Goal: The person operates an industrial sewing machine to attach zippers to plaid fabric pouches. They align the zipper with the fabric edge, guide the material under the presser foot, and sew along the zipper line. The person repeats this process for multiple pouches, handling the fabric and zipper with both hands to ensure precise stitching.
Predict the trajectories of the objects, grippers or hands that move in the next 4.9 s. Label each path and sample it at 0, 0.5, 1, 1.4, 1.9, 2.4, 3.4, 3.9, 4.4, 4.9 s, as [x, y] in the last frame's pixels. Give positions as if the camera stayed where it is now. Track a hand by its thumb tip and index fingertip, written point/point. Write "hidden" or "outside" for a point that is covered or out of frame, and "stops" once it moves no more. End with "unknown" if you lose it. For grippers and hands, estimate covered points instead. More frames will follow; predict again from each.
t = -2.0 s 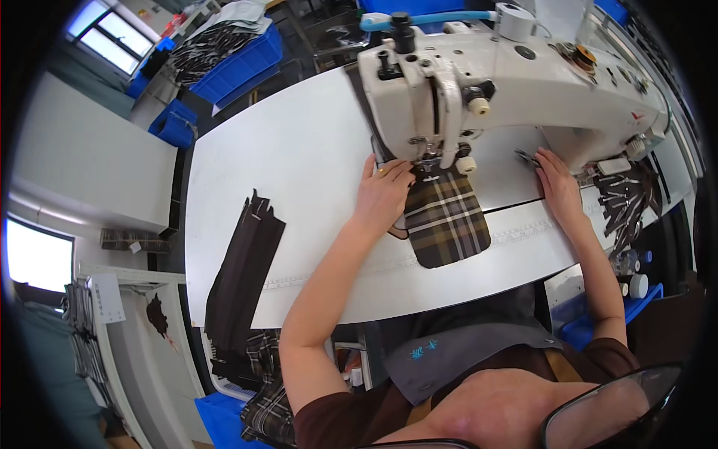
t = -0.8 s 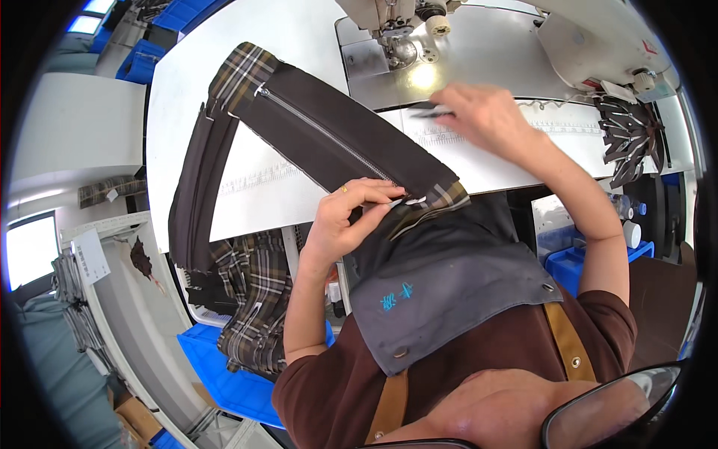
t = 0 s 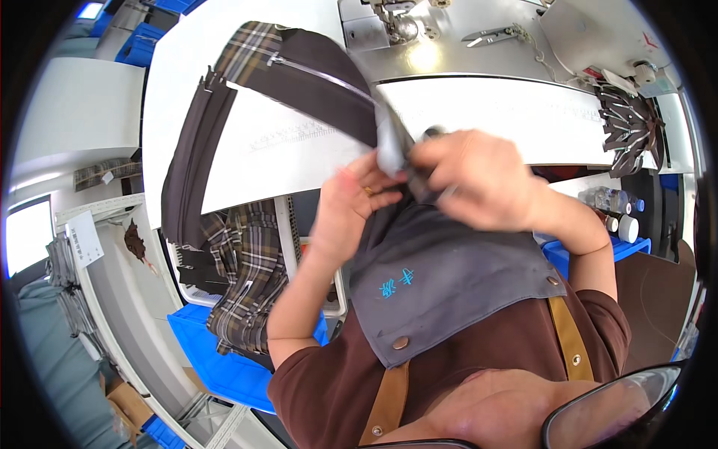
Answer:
plaid panel with sewn zipper and dark lining: [331, 88] [367, 136] [155, 339] [208, 333] [208, 333] [208, 333] hidden hidden hidden hidden
plaid panel with zipper slot: hidden hidden hidden [252, 239] [260, 226] [183, 267] [383, 113] [378, 94] [412, 103] [419, 96]
left hand: [359, 171]/[390, 157] [322, 84]/[319, 74] [175, 345]/[168, 337] [224, 285]/[210, 277] [266, 250]/[263, 247] [175, 248]/[162, 236] [353, 82]/[347, 66] [347, 31]/[336, 22] [387, 64]/[382, 51] [393, 68]/[393, 51]
right hand: [438, 187]/[439, 177] [486, 98]/[475, 83] [511, 34]/[500, 23] [514, 31]/[503, 19] [519, 34]/[512, 22] [420, 151]/[397, 77] [429, 118]/[402, 101] [406, 65]/[389, 50] [441, 52]/[427, 39] [463, 23]/[462, 19]

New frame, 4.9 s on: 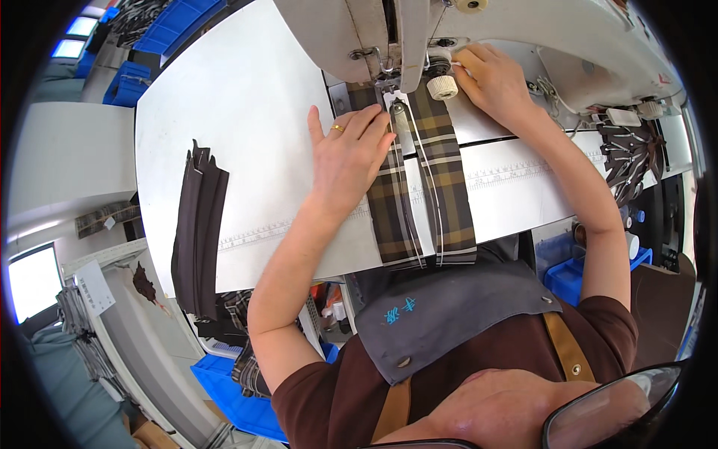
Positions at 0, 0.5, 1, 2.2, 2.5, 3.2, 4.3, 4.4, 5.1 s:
plaid panel with zipper slot: [417, 174] [419, 178] [415, 175] [381, 172] [384, 171] [395, 152] [395, 152] [395, 152] [401, 184]
brown zipper with metal teeth: hidden hidden hidden [609, 161] [607, 160] [489, 213] [418, 173] [428, 176] [417, 175]
left hand: [387, 135]/[386, 116] [394, 138]/[384, 109] [397, 141]/[388, 112] [361, 129]/[362, 109] [365, 128]/[366, 109] [472, 257]/[478, 250] [432, 199]/[441, 193] [405, 198]/[408, 190] [377, 128]/[380, 115]
right hand: [457, 70]/[457, 64] [430, 113]/[428, 72] [436, 102]/[437, 64] [620, 162]/[620, 150] [618, 159]/[616, 149] [487, 263]/[486, 251] [415, 121]/[397, 110] [420, 115]/[408, 105] [416, 126]/[406, 117]

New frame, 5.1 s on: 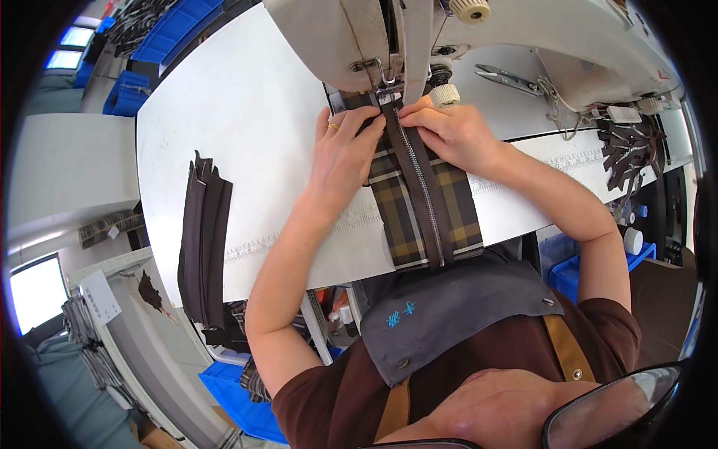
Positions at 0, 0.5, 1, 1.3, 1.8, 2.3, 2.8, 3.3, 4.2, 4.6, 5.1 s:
plaid panel with zipper slot: [404, 189] [404, 186] [404, 186] [406, 186] [395, 168] [393, 165] [394, 173] [394, 172] [392, 184] [446, 195] [446, 202]
dark fabric strip: hidden hidden hidden hidden [197, 262] [198, 242] [190, 210] [194, 231] [338, 268] [386, 210] [387, 204]
left hand: [378, 134]/[381, 121] [375, 136]/[385, 119] [377, 134]/[386, 117] [379, 135]/[393, 114] [202, 222]/[193, 214] [203, 187]/[198, 185] [188, 181]/[189, 179] [196, 181]/[194, 182] [322, 276]/[339, 247] [367, 151]/[383, 121] [369, 146]/[388, 119]
right hand: [417, 130]/[407, 122] [418, 132]/[407, 122] [417, 129]/[406, 117] [421, 127]/[409, 105] [412, 136]/[404, 115] [411, 134]/[403, 114] [406, 133]/[401, 113] [406, 133]/[399, 113] [410, 132]/[403, 113] [409, 137]/[402, 114] [413, 140]/[407, 120]

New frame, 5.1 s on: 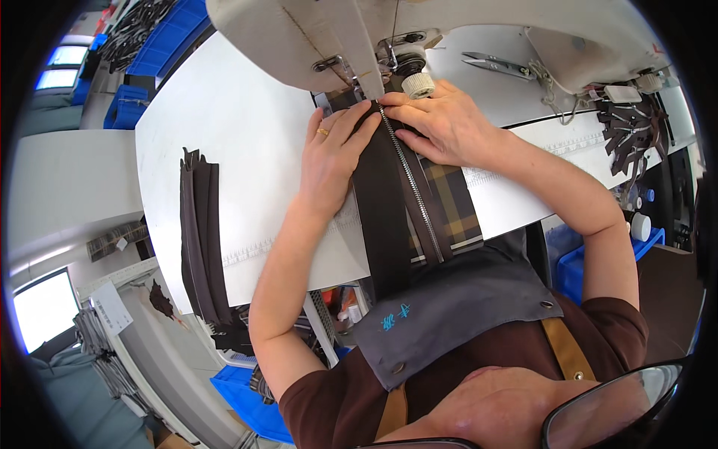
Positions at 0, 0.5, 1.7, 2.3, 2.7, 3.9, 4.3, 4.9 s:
plaid panel with zipper slot: [442, 196] [443, 197] [436, 183] [433, 173] [434, 171] [438, 172] [437, 170] [442, 177]
left hand: [359, 144]/[376, 115] [359, 142]/[371, 114] [372, 154]/[375, 111] [379, 155]/[376, 112] [383, 154]/[379, 110] [383, 153]/[383, 113] [389, 153]/[386, 111] [383, 145]/[379, 106]
right hand: [404, 134]/[396, 114] [403, 136]/[387, 111] [438, 125]/[428, 78] unknown

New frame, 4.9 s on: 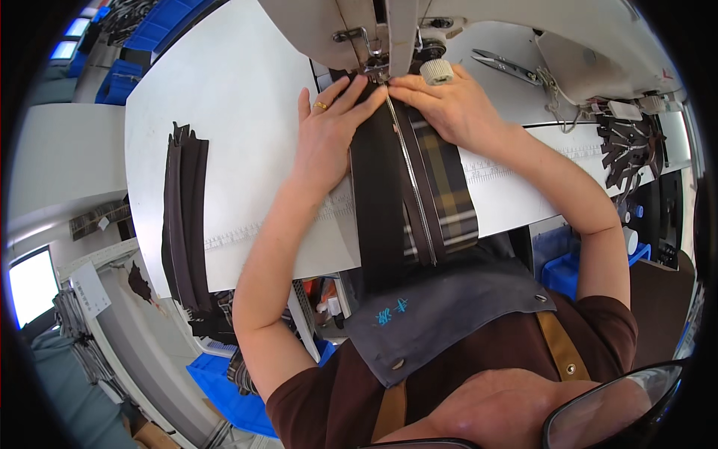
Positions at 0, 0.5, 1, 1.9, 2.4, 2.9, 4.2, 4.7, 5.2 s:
plaid panel with zipper slot: [440, 171] [435, 152] [439, 159] [441, 163] [444, 169] [438, 157] [435, 148] [434, 128] [415, 182]
brown zipper with metal teeth: [412, 174] [409, 169] [421, 174] [421, 178] [416, 184] [411, 173] [409, 164] [404, 142] [393, 107]
dark fabric strip: [378, 193] [379, 172] [383, 184] [384, 182] [387, 186] [383, 179] [389, 181] [384, 158] [364, 93]
left hand: [382, 132]/[382, 93] [392, 247]/[402, 225] [402, 249]/[402, 226] [398, 253]/[408, 232] [392, 252]/[409, 231] [387, 255]/[406, 234] [380, 136]/[372, 105] [382, 140]/[378, 107] [384, 137]/[380, 111]
right hand: [421, 109]/[398, 91] [444, 245]/[423, 235] [452, 241]/[437, 237] [453, 251]/[438, 246] [437, 264]/[429, 256] [449, 244]/[431, 234] [444, 245]/[426, 228] [435, 217]/[420, 195] [418, 150]/[404, 131]

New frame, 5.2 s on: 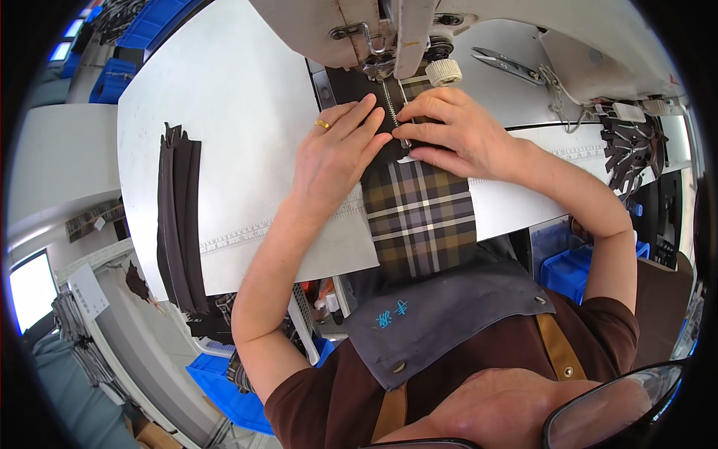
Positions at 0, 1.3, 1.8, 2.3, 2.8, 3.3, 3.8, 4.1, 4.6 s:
plaid panel with zipper slot: [415, 185] [403, 151] [401, 155] [402, 155] [363, 126] [386, 131] [384, 135] [392, 153] [403, 156]
brown zipper with metal teeth: [392, 107] [384, 83] [380, 85] [382, 86] [375, 83] [379, 86] stops
dark fabric strip: [361, 92] [346, 78] [344, 78] [345, 72] [356, 74] [357, 78] [348, 83] stops
left hand: [383, 138]/[379, 111] [363, 110]/[372, 93] [367, 106]/[372, 93] [367, 94]/[368, 84] [355, 90]/[359, 82] [359, 84]/[359, 80] [364, 92]/[364, 87] [364, 101]/[369, 91] [354, 114]/[372, 99]
right hand: [418, 152]/[404, 133] [414, 70]/[404, 75] [400, 97]/[391, 87] [395, 95]/[397, 83] [371, 173]/[366, 159] [411, 180]/[402, 168] [411, 184]/[400, 172] [410, 156]/[402, 142] [415, 107]/[389, 97]

